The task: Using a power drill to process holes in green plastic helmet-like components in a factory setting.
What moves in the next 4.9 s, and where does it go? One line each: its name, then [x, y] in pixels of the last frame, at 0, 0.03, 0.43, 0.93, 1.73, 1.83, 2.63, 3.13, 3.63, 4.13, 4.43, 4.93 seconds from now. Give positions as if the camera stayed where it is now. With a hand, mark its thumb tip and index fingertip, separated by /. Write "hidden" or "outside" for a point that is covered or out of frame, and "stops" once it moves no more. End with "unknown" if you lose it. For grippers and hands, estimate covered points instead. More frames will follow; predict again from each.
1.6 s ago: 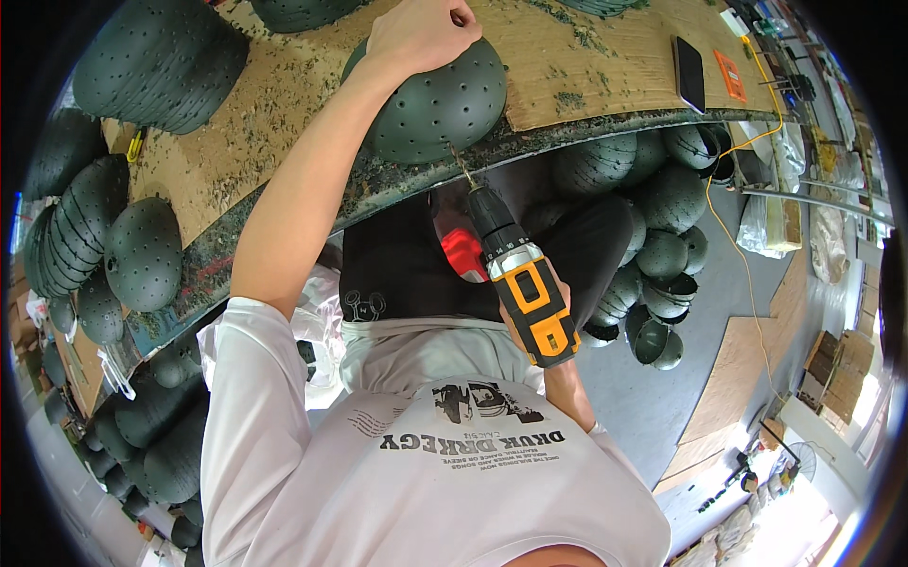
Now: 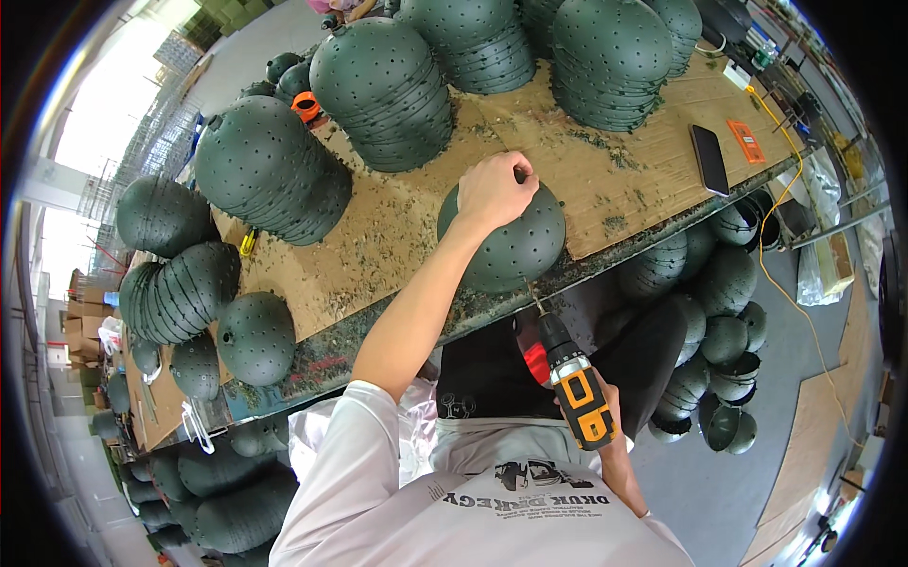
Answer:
orange and black cordless drill: [575, 387] [573, 387] [570, 386] [563, 396] [555, 405] [561, 406] [555, 383] [685, 240] [654, 152] stops
green perforated plastic dome: [504, 234] [502, 235] [503, 235] [509, 234] [510, 236] [510, 236] [515, 238] [506, 232] [506, 232] [490, 223] [480, 217] [488, 216]
right hand: [562, 402]/[570, 385] [561, 400]/[569, 384] [558, 405]/[564, 379] [557, 402]/[564, 382] [555, 407]/[568, 388] [557, 405]/[569, 386] [557, 387]/[570, 374] [645, 261]/[647, 265] [624, 165]/[622, 148] stops

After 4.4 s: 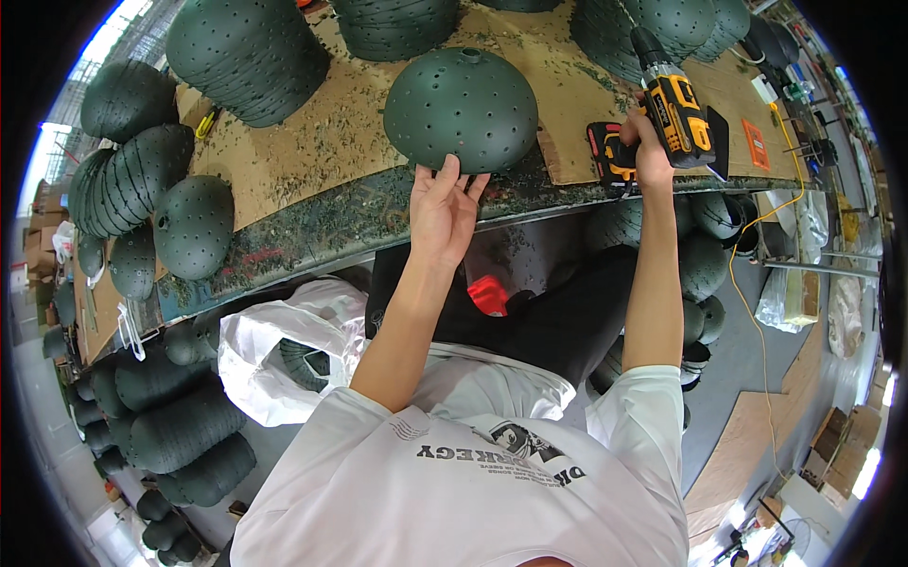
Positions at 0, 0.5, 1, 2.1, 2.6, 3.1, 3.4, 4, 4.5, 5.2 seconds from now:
orange and black cordless drill: [670, 111] [669, 109] [668, 112] [669, 113] [677, 112] [691, 192] [670, 235] [658, 241] [619, 214] [675, 199]
green perforated plastic dome: [461, 112] [470, 112] [483, 114] [471, 126] [453, 138] [459, 135] stops
left hand: [453, 154]/[445, 136] [453, 160]/[441, 142] [448, 165]/[442, 143] [423, 169]/[429, 161] [401, 178]/[365, 132] [501, 176]/[443, 92] unknown
right hand: [631, 111]/[633, 96] [632, 111]/[631, 97] [627, 111]/[629, 97] [629, 111]/[630, 95] [636, 111]/[639, 92] [657, 224]/[655, 187] [641, 278]/[628, 245] [638, 284]/[625, 260] [616, 288]/[600, 208] [664, 265]/[649, 223]

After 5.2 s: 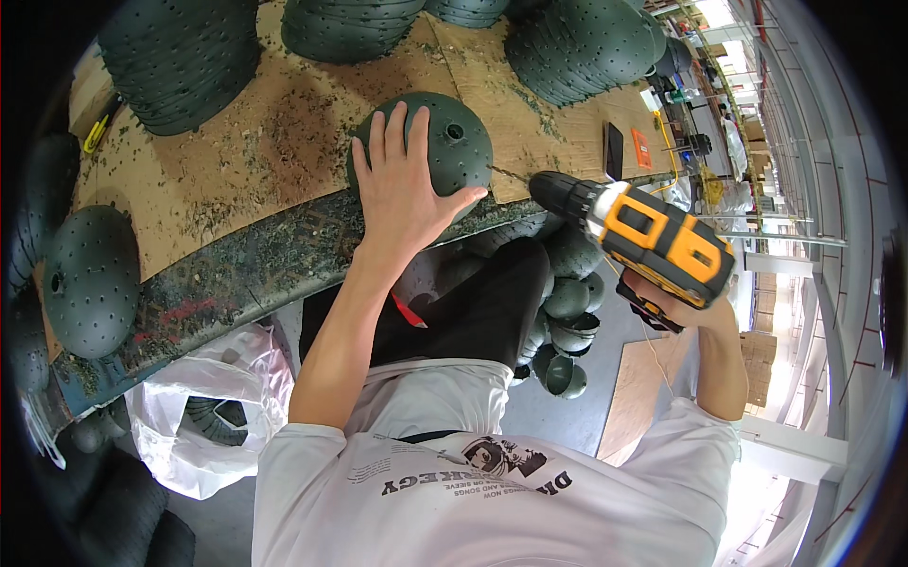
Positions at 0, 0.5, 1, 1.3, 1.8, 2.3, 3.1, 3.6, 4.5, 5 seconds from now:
orange and black cordless drill: [641, 234] [619, 185] [624, 187] [626, 186] [572, 172] [625, 276] [567, 233] [559, 171] [570, 167] [576, 169]
left hand: [469, 186]/[424, 111] [464, 176]/[424, 110] [471, 184]/[426, 112] [471, 188]/[427, 113] [465, 183]/[426, 109] [460, 186]/[446, 137] [439, 187]/[433, 156] [443, 191]/[433, 159] [443, 177]/[440, 146] [446, 180]/[441, 146]
right hand: [629, 278]/[626, 252] [613, 247]/[606, 208] [620, 248]/[614, 210] [630, 242]/[617, 209] [603, 229]/[597, 169] [599, 315]/[601, 302] [541, 254]/[545, 246] [539, 183]/[540, 188] [544, 174]/[546, 175] [548, 176]/[547, 185]

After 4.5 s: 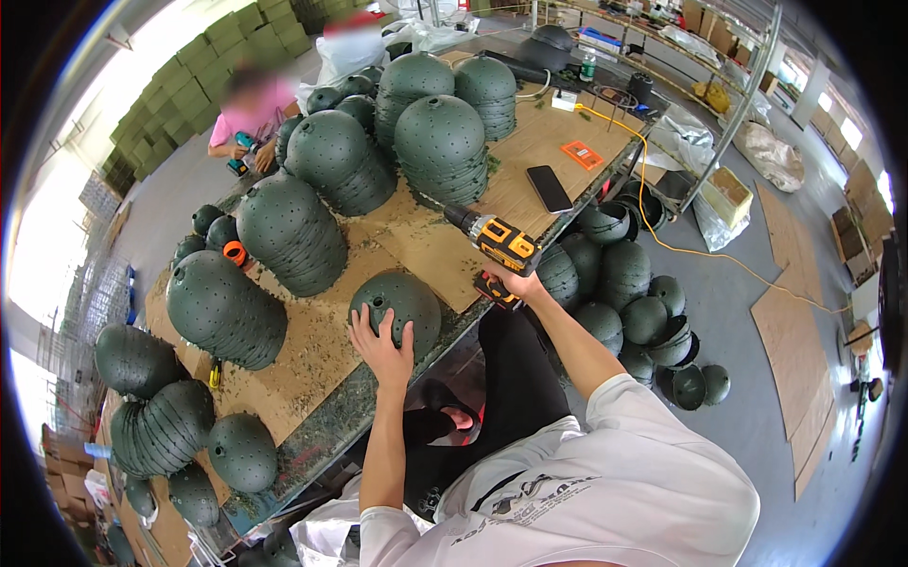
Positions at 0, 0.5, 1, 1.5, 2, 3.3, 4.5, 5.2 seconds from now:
orange and black cordless drill: [498, 244] [503, 241] [520, 240] [527, 240] [525, 240] [517, 246] [518, 243] [460, 243]
right hand: [483, 266]/[486, 264] [487, 264]/[493, 270] [504, 264]/[505, 270] [508, 264]/[500, 249] [507, 264]/[500, 254] [499, 269]/[500, 271] [496, 264]/[497, 268] [471, 271]/[459, 254]

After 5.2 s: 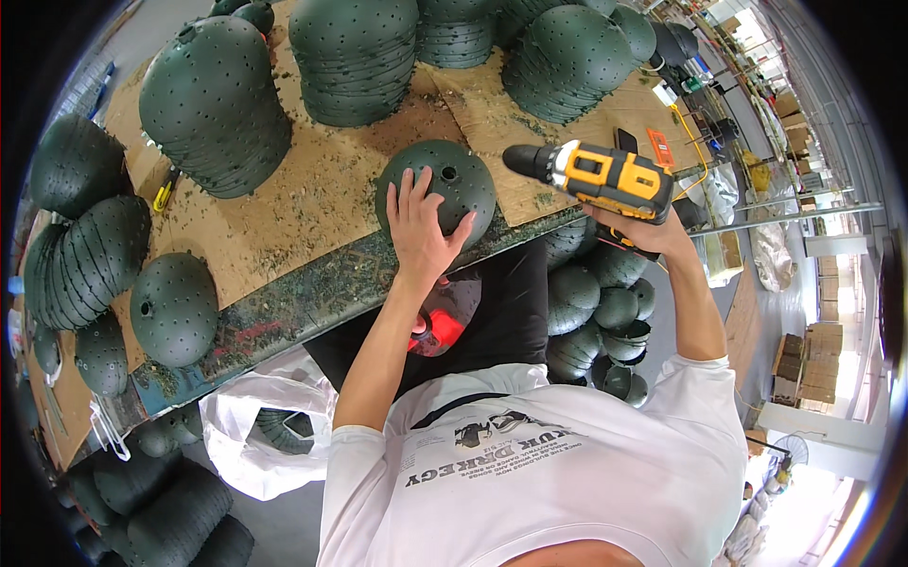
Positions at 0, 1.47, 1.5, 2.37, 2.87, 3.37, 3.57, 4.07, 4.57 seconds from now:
orange and black cordless drill: [599, 176] [520, 173] [518, 172] [590, 207] [577, 217] [534, 227] [550, 230] [611, 175] [578, 183]
left hand: [469, 212]/[442, 195] [474, 212]/[441, 199] [473, 212]/[440, 199] [471, 216]/[446, 185] [471, 216]/[447, 185] [468, 218]/[447, 187] [467, 218]/[446, 188] [439, 195]/[432, 179] [438, 209]/[429, 198]
right hand: [591, 209]/[590, 185] [542, 199]/[541, 174] [542, 199]/[541, 174] [597, 249]/[584, 212] [588, 253]/[580, 219] [555, 249]/[538, 207] [574, 260]/[565, 216] [581, 180]/[580, 189] [548, 189]/[549, 186]

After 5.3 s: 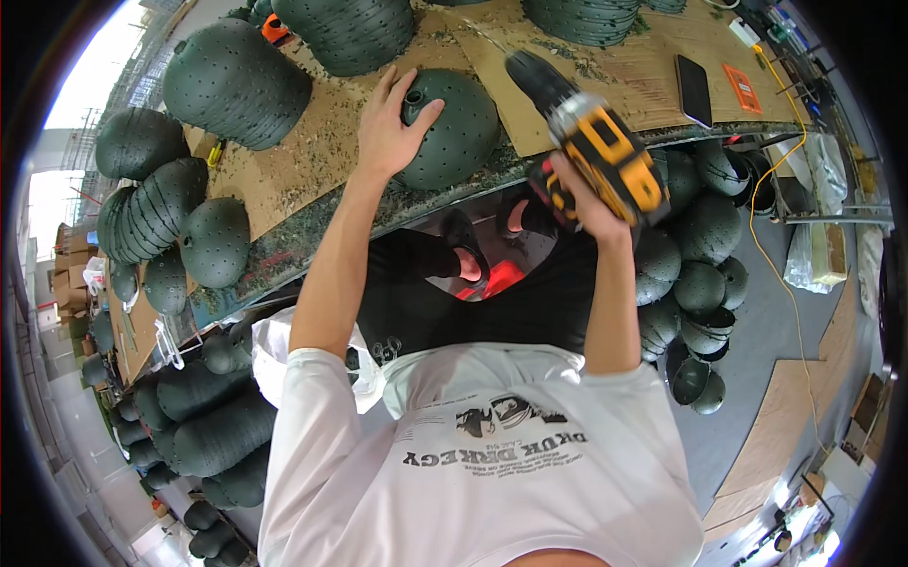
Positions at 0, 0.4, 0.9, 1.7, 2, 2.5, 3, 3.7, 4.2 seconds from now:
orange and black cordless drill: [596, 149] [535, 272] [532, 276] [528, 275] [527, 276] [524, 288] [511, 258] [658, 121] [625, 69]
right hand: [554, 165]/[556, 151] [512, 275]/[516, 264] [514, 276]/[516, 273] [505, 280]/[513, 260] [506, 281]/[514, 261] [505, 287]/[517, 269] [501, 260]/[505, 242] [608, 124]/[610, 142] [586, 76]/[581, 56]

